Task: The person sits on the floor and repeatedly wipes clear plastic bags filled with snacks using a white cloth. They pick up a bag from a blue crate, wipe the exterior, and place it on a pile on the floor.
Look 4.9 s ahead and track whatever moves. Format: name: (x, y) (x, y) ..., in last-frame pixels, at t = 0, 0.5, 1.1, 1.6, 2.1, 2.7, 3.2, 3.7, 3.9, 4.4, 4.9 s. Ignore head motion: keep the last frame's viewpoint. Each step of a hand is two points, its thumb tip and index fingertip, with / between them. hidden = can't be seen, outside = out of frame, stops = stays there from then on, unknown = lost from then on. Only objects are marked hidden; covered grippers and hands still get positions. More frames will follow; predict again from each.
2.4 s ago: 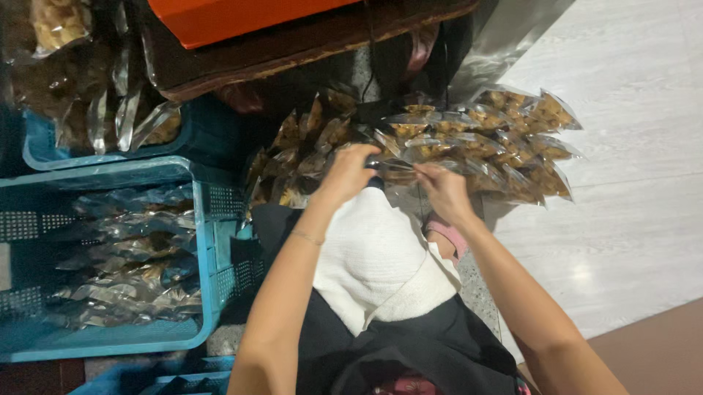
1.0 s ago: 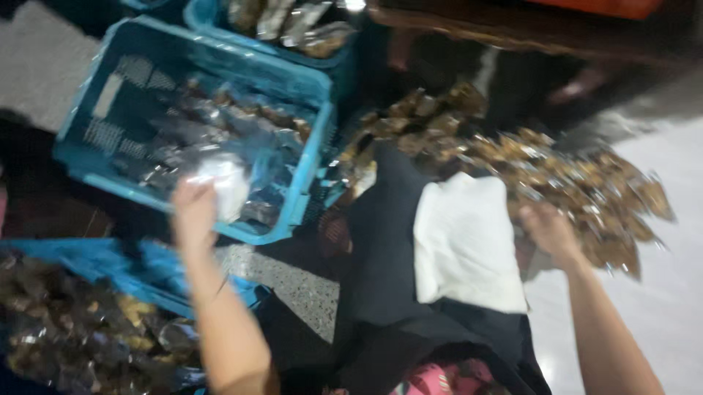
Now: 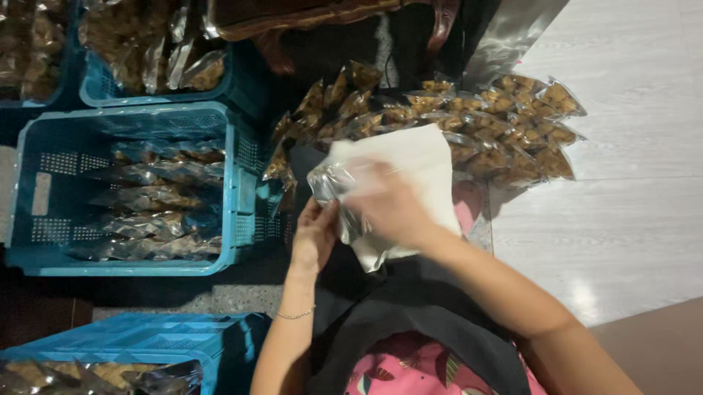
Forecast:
white cloth: (404, 181) (398, 195) (392, 194) (419, 193) (421, 209) (410, 199) (478, 175) (413, 181) (418, 215) (400, 188) (405, 230)
clear foil-backed snack bag: (343, 192) (345, 202) (374, 156) (361, 178) (366, 177) (356, 193) (390, 183) (349, 216) (375, 194) (342, 236) (376, 186)
left hand: (329, 211)/(333, 193) (328, 207)/(331, 196) (329, 215)/(327, 197) (328, 200)/(332, 190) (321, 196)/(325, 187) (333, 205)/(335, 195) (347, 223)/(356, 216) (328, 237)/(340, 225) (326, 233)/(340, 221) (326, 238)/(333, 228) (301, 209)/(303, 185)
right hand: (362, 209)/(365, 183) (380, 177)/(377, 152) (320, 226)/(316, 195) (432, 131)/(419, 129) (458, 192)/(436, 193) (397, 157)/(391, 150) (557, 134)/(526, 114) (365, 188)/(363, 171) (432, 146)/(429, 148) (336, 223)/(331, 200) (424, 151)/(420, 158)

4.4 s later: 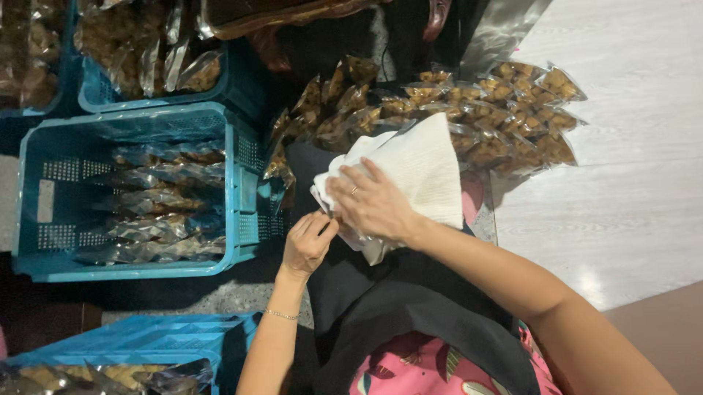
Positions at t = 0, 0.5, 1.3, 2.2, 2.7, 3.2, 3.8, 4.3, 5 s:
white cloth: (404, 176) (409, 219) (428, 205) (430, 207) (447, 190) (426, 212) (419, 224) (424, 215) (398, 208)
clear foil-backed snack bag: (346, 225) (379, 173) (376, 201) (377, 195) (380, 192) (377, 200) (366, 206) (367, 201) (377, 165)
left hand: (330, 227)/(337, 217) (305, 199)/(306, 175) (391, 146)/(389, 140) (386, 142)/(383, 141) (408, 141)/(401, 141) (400, 148)/(399, 140) (384, 146)/(384, 142) (379, 137)/(378, 137) (378, 103)/(385, 102)
right hand: (340, 212)/(335, 189) (428, 137)/(424, 145) (422, 178)/(419, 170) (441, 190)/(437, 189) (471, 145)/(462, 141) (424, 168)/(421, 148) (401, 163)/(398, 152) (402, 174)/(403, 168) (434, 162)/(435, 137)

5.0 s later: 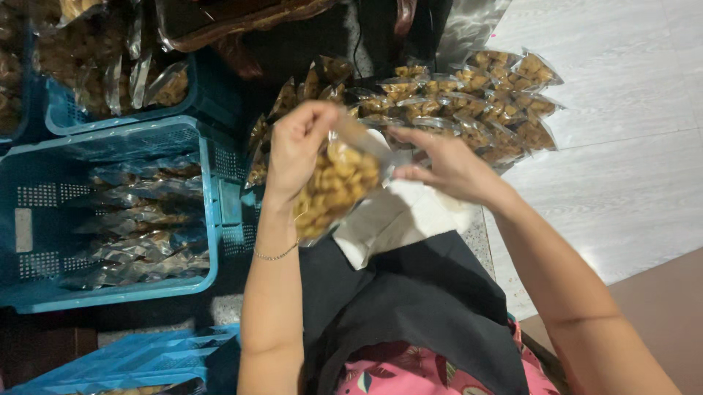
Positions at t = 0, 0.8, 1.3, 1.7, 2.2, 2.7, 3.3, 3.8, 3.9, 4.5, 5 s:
white cloth: (395, 217) (395, 217) (395, 217) (395, 217) (395, 217) (374, 199) (392, 195) (436, 172) (457, 146) (356, 160) (431, 124)
clear foil-backed snack bag: (338, 178) (462, 102) (409, 141) (406, 135) hidden hidden hidden hidden hidden hidden hidden
clear foil-backed snack bag: hidden hidden hidden hidden (185, 266) (195, 263) (125, 244) (305, 143) (339, 150) (368, 95) (355, 172)
left hand: (334, 114)/(342, 111) (420, 108)/(437, 90) (393, 148)/(393, 142) (388, 128)/(384, 116) (119, 232)/(131, 240) (203, 253)/(195, 255) (144, 249)/(144, 252) (226, 196)/(225, 181) (257, 198)/(259, 181) (277, 213)/(271, 192) (295, 224)/(297, 213)
right hand: (400, 167)/(399, 141) (488, 112)/(479, 96) (422, 144)/(416, 132) (431, 152)/(427, 141) (413, 198)/(417, 205) (450, 197)/(455, 200) (483, 163)/(473, 145) (455, 113)/(434, 108) (457, 100)/(434, 93) (298, 229)/(281, 186) (425, 109)/(401, 120)

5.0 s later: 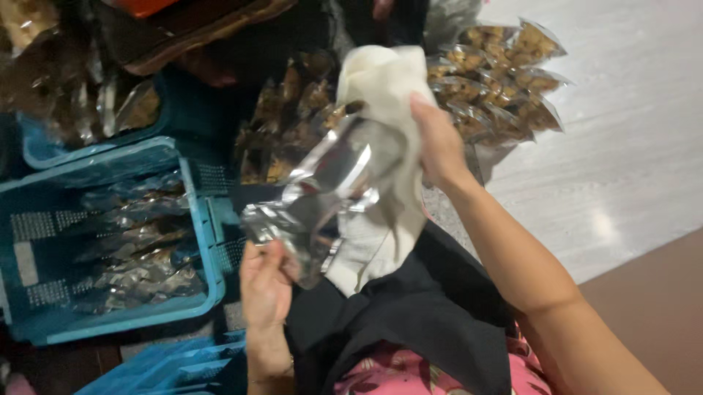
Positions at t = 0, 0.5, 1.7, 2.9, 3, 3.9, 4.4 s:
white cloth: (390, 154) (360, 214) (333, 214) (361, 206) (376, 225) (374, 258) (385, 216)
clear foil-backed snack bag: (324, 197) (309, 226) (313, 271) (313, 254) (319, 245) (324, 236) (317, 253)
left hand: (274, 246)/(276, 234) (290, 241)/(294, 228) (291, 237)/(293, 223) (307, 288)/(309, 271) (302, 282)/(305, 267) (267, 260)/(260, 230) (314, 181)/(327, 175)
right hand: (399, 117)/(376, 129) (358, 171)/(354, 149) (338, 239)/(309, 212) (346, 193)/(347, 172) (377, 157)/(383, 155) (401, 157)/(400, 174) (421, 155)/(406, 157)

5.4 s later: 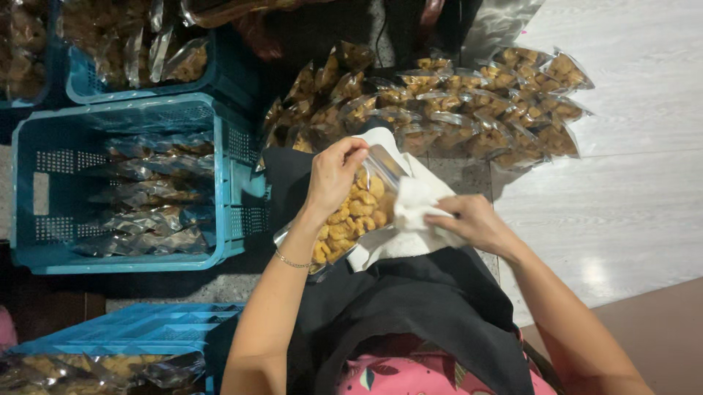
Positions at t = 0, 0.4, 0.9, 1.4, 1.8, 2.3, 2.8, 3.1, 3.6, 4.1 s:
white cloth: (417, 214) (458, 196) (404, 234) (401, 240) (411, 228) (413, 229) (381, 209) stops
clear foil-backed snack bag: (351, 214) (365, 221) (352, 228) (353, 226) (355, 215) (356, 216) (431, 132) (505, 121) (456, 153) (441, 151)
left hand: (363, 151)/(363, 145) (398, 167)/(384, 166) (380, 177)/(379, 145) (369, 164)/(369, 160) (365, 147)/(364, 146) (368, 153)/(368, 151) (420, 82)/(431, 70) (466, 119)/(475, 115) (437, 146)/(442, 143) (347, 119)/(351, 109)
right hand: (434, 216)/(432, 212) (516, 160)/(496, 159) (396, 193)/(393, 173) (384, 181)/(393, 170) (378, 168)/(373, 162) (413, 204)/(413, 188) (502, 120)/(489, 106) (539, 133)/(533, 115) (473, 157)/(470, 145) (459, 134)/(454, 124)

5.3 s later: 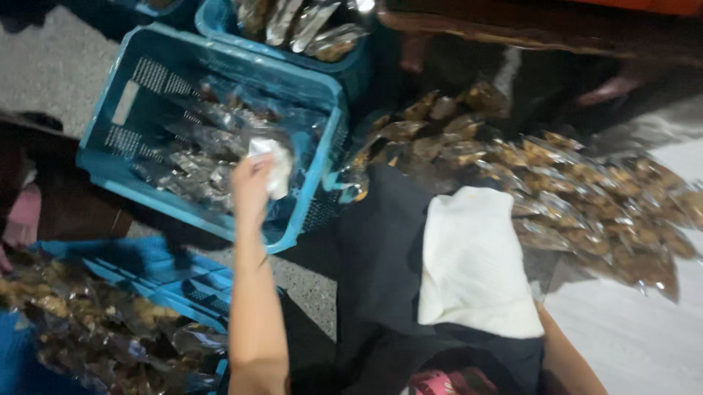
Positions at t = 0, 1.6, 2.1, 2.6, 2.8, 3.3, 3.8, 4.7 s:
white cloth: (475, 261) (479, 245) (509, 243) (492, 258) (548, 246) (500, 240) (591, 267) (489, 239)
clear foil-backed snack bag: (270, 167) (433, 224) (438, 241) (475, 249) (464, 251) (462, 249) (509, 266) (442, 312)
left hand: (271, 164)/(272, 162) (429, 247)/(439, 236) (426, 259)/(435, 247) (427, 255)/(433, 249) (424, 254)/(434, 245) (422, 259)/(432, 250) (445, 318)/(460, 309) (418, 309)/(433, 298)
right hand: (514, 284)/(507, 288) (465, 322)/(461, 299) (466, 302)/(457, 290) (581, 227)/(566, 219) (586, 290)/(579, 256) (544, 222)/(540, 217) (601, 331)/(577, 282) (482, 295)/(487, 290)

